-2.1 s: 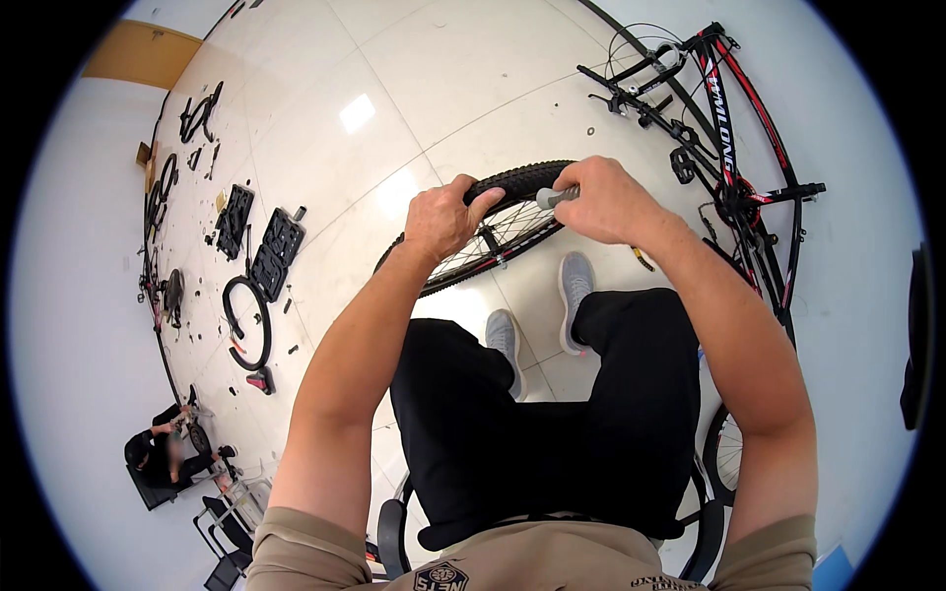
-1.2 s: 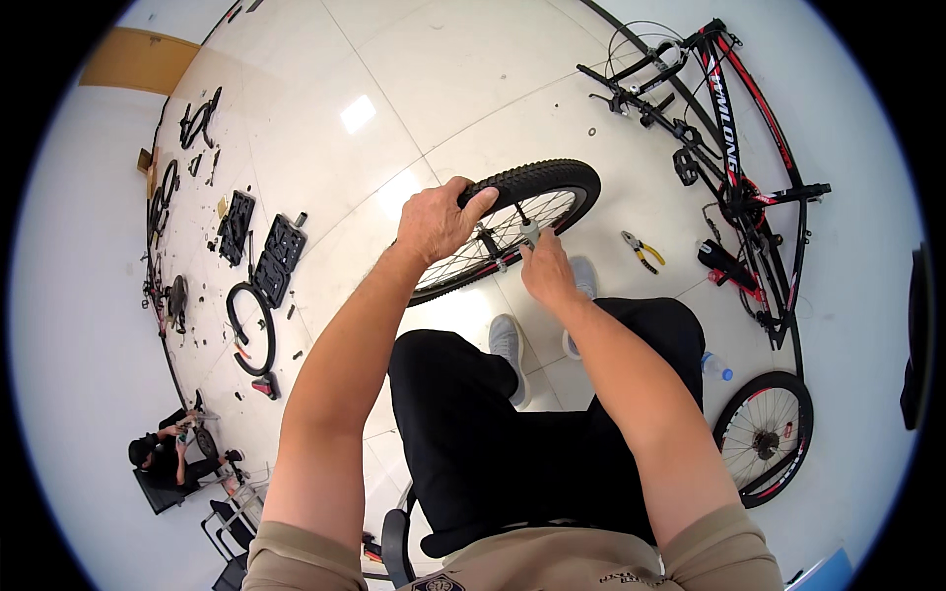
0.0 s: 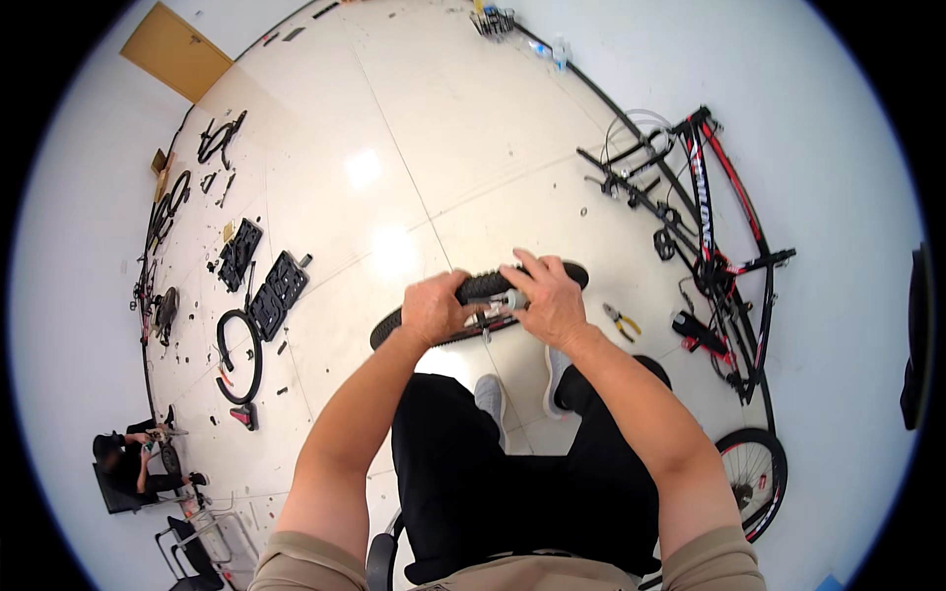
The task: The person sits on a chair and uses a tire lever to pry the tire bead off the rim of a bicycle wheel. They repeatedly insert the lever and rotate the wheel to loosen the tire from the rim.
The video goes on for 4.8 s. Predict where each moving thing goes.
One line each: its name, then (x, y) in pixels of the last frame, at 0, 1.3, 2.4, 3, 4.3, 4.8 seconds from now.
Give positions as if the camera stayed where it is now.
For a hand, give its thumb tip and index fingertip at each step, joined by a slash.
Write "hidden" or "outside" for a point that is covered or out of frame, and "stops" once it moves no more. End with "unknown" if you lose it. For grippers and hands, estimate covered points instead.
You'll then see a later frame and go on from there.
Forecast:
bicycle wheel with black knobby tire: (480, 306) (486, 328) (481, 331) (479, 334) (478, 333) (475, 327)
gray-handled screwdriver used as tire lever: (513, 298) (516, 317) (508, 322) (501, 324) (503, 322) (513, 310)
left hand: (485, 307)/(465, 284) (494, 342)/(479, 310) (492, 338)/(461, 322) (489, 340)/(458, 324) (490, 335)/(459, 319) (486, 331)/(452, 319)
right hand: (517, 306)/(506, 268) (516, 333)/(518, 313) (509, 341)/(514, 323) (505, 344)/(509, 325) (504, 337)/(506, 316) (506, 331)/(508, 300)

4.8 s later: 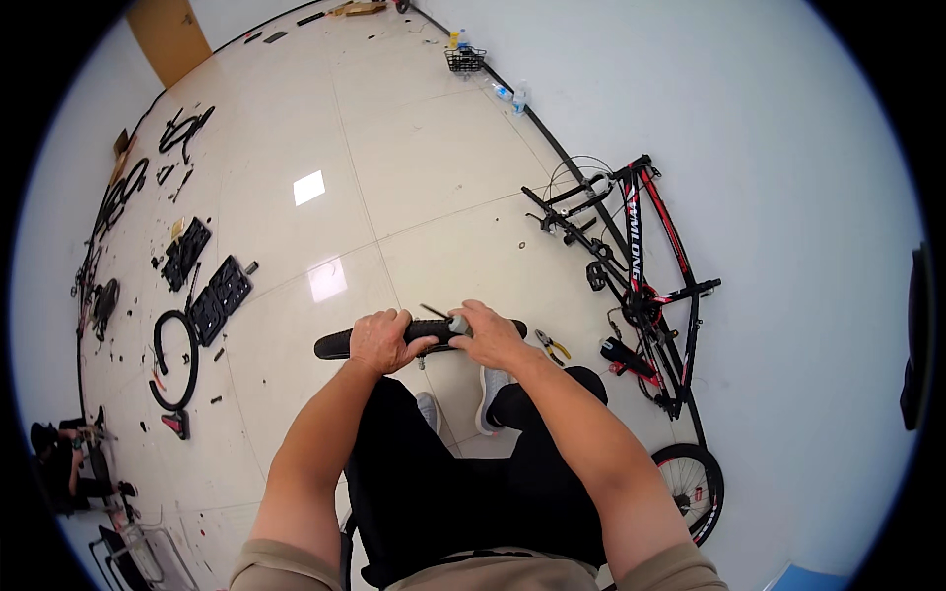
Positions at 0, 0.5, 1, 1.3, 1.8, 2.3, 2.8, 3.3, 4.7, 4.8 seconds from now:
gray-handled screwdriver used as tire lever: (458, 324) (501, 364) (469, 367) (467, 362) (458, 355) (466, 363) (475, 352) (469, 353) (484, 325) (484, 325)
left hand: (432, 342)/(400, 330) (426, 331)/(392, 327) (412, 325)/(381, 321) (409, 326)/(380, 320) (407, 324)/(378, 318) (412, 318)/(379, 316) (422, 307)/(387, 303) (429, 311)/(395, 297) (455, 303)/(422, 307) (455, 303)/(423, 308)
right hand: (451, 342)/(453, 315) (480, 364)/(480, 369) (459, 379)/(459, 377) (461, 368)/(460, 371) (460, 366)/(453, 366) (460, 369)/(456, 376) (473, 365)/(470, 370) (468, 369)/(464, 373) (499, 339)/(496, 323) (499, 339)/(496, 322)

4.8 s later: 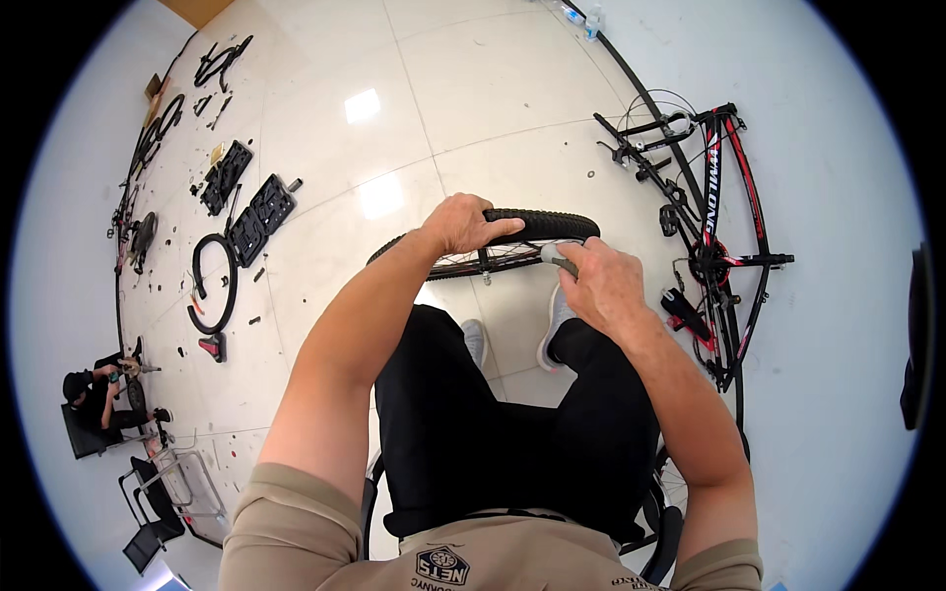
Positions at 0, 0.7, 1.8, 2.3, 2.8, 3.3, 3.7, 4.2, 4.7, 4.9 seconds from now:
bicycle wheel with black knobby tire: (483, 248) (484, 247) (487, 240) (486, 238) (492, 237) (503, 236) (501, 238) (496, 237) (489, 242) (479, 246)
gray-handled screwdriver used as tire lever: (551, 256) (543, 262) (545, 244) (536, 256) (518, 241) (505, 236) (499, 237) (514, 257) (547, 254) (560, 275)
left hand: (520, 227)/(483, 228) (525, 220)/(484, 227) (529, 208)/(489, 219) (522, 200)/(489, 215) (512, 190)/(487, 218) (508, 192)/(486, 227) (506, 198)/(472, 232) (495, 188)/(467, 217) (498, 199)/(469, 228) (494, 214)/(463, 231)
right hand: (566, 274)/(565, 254) (546, 293)/(554, 270) (554, 265)/(556, 237) (533, 273)/(543, 246) (514, 252)/(517, 235) (505, 243)/(508, 229) (502, 244)/(504, 231) (508, 262)/(510, 255) (529, 258)/(528, 251) (545, 263)/(542, 263)

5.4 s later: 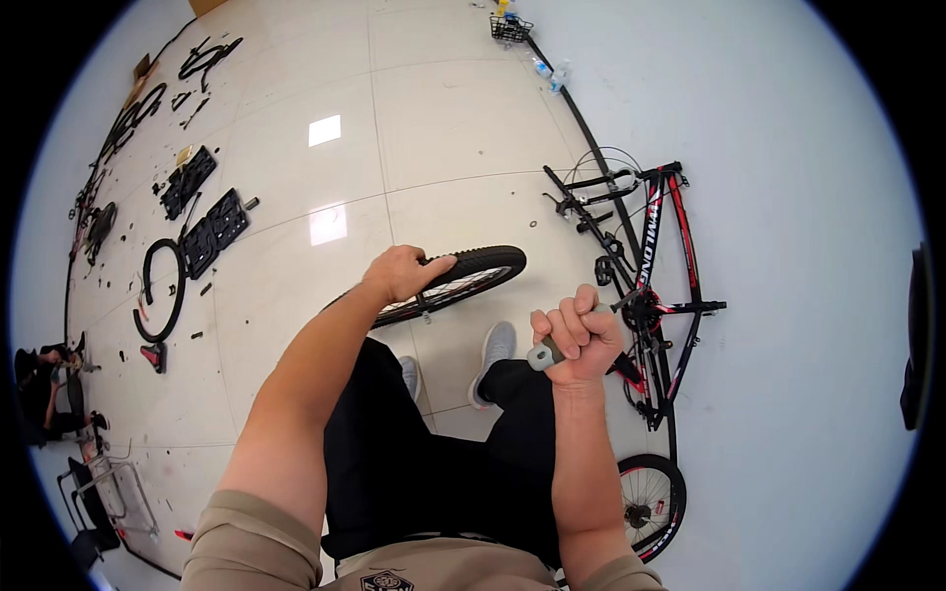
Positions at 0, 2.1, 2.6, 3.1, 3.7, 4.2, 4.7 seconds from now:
bicycle wheel with black knobby tire: (424, 291) (423, 299) (425, 299) (423, 298) (414, 299) (435, 293) (445, 282)
gray-handled screwdriver used as tire lever: (562, 347) (520, 280) (519, 280) (522, 281) (518, 282) (537, 278) (586, 348)
right hand: (590, 314)/(589, 310) (498, 265)/(506, 258) (498, 265)/(506, 257) (499, 265)/(507, 258) (500, 265)/(509, 258) (517, 261)/(526, 253) (538, 256)/(548, 256)

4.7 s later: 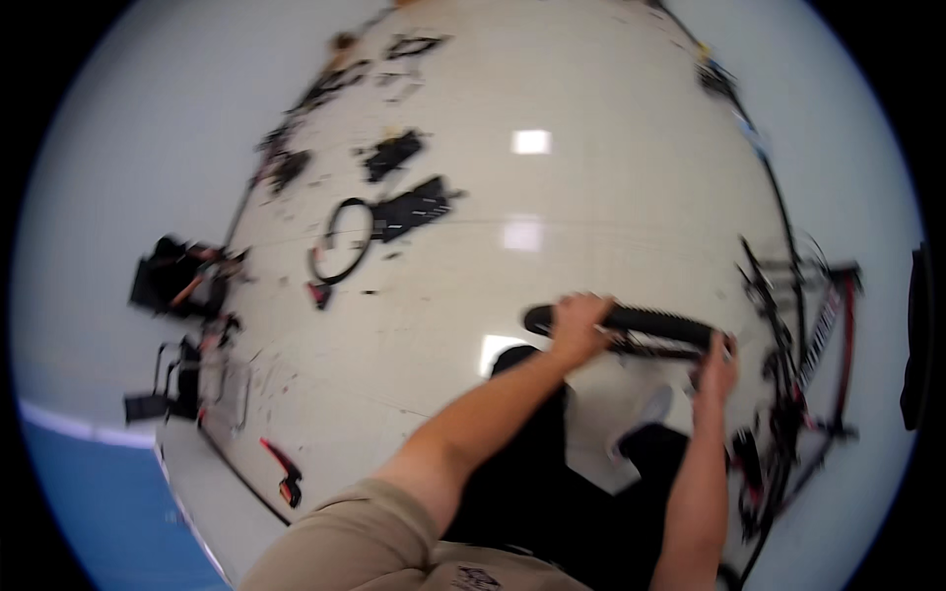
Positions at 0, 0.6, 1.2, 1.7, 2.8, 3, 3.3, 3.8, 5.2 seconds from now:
gray-handled screwdriver used as tire lever: (729, 436) (736, 514) (749, 515) (770, 474) (670, 384) (672, 386) (672, 385) (670, 383) (690, 345)
left hand: (611, 336)/(609, 304) (603, 328)/(611, 294) (597, 325)/(609, 298) (590, 323)/(598, 294) (574, 319)/(569, 291) (588, 311)/(579, 289) (613, 296)/(609, 267) (619, 291)/(609, 262) (642, 322)/(624, 303)
right hand: (718, 330)/(725, 332) (750, 505)/(749, 495) (763, 503)/(758, 498) (768, 471)/(770, 463) (667, 398)/(659, 396) (668, 400)/(660, 397) (666, 399)/(658, 402) (662, 400)/(656, 396) (705, 366)/(699, 348)

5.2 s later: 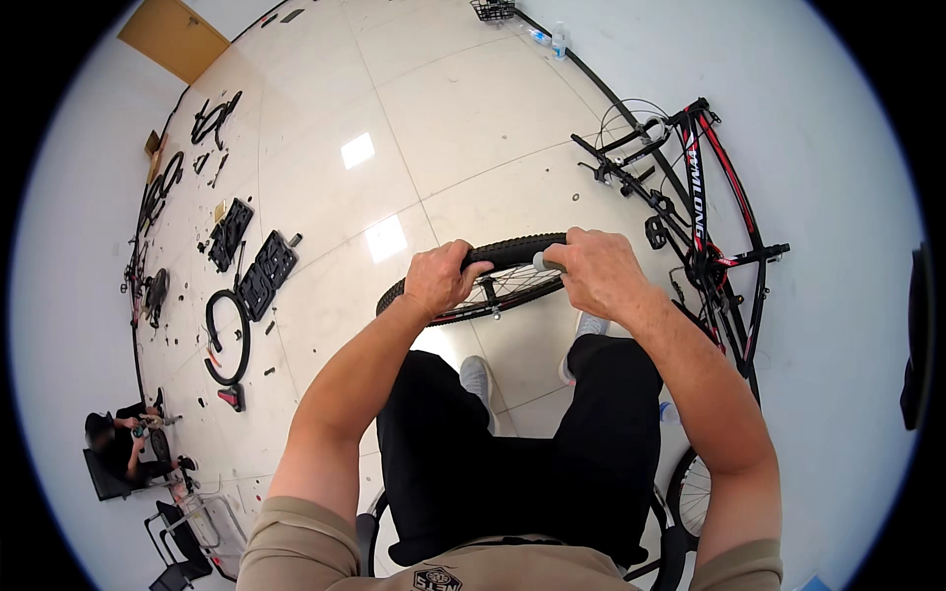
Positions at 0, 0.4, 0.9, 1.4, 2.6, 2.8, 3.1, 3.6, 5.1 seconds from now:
gray-handled screwdriver used as tire lever: (544, 262) (538, 266) (533, 280) (521, 289) (518, 288) (542, 270) (544, 272) (534, 283) (536, 271)
left hand: (489, 265)/(464, 257) (488, 253)/(464, 247) (489, 244)/(462, 241) (490, 246)/(464, 239) (498, 233)/(458, 234) (486, 245)/(448, 243) (484, 263)/(450, 258) (484, 272)/(453, 267) (484, 245)/(463, 264)
right hand: (571, 274)/(555, 260) (561, 292)/(547, 269) (534, 303)/(540, 275) (512, 301)/(522, 296) (506, 293)/(501, 294) (523, 265)/(520, 263) (526, 251)/(517, 259) (522, 250)/(518, 263) (516, 247)/(510, 262)

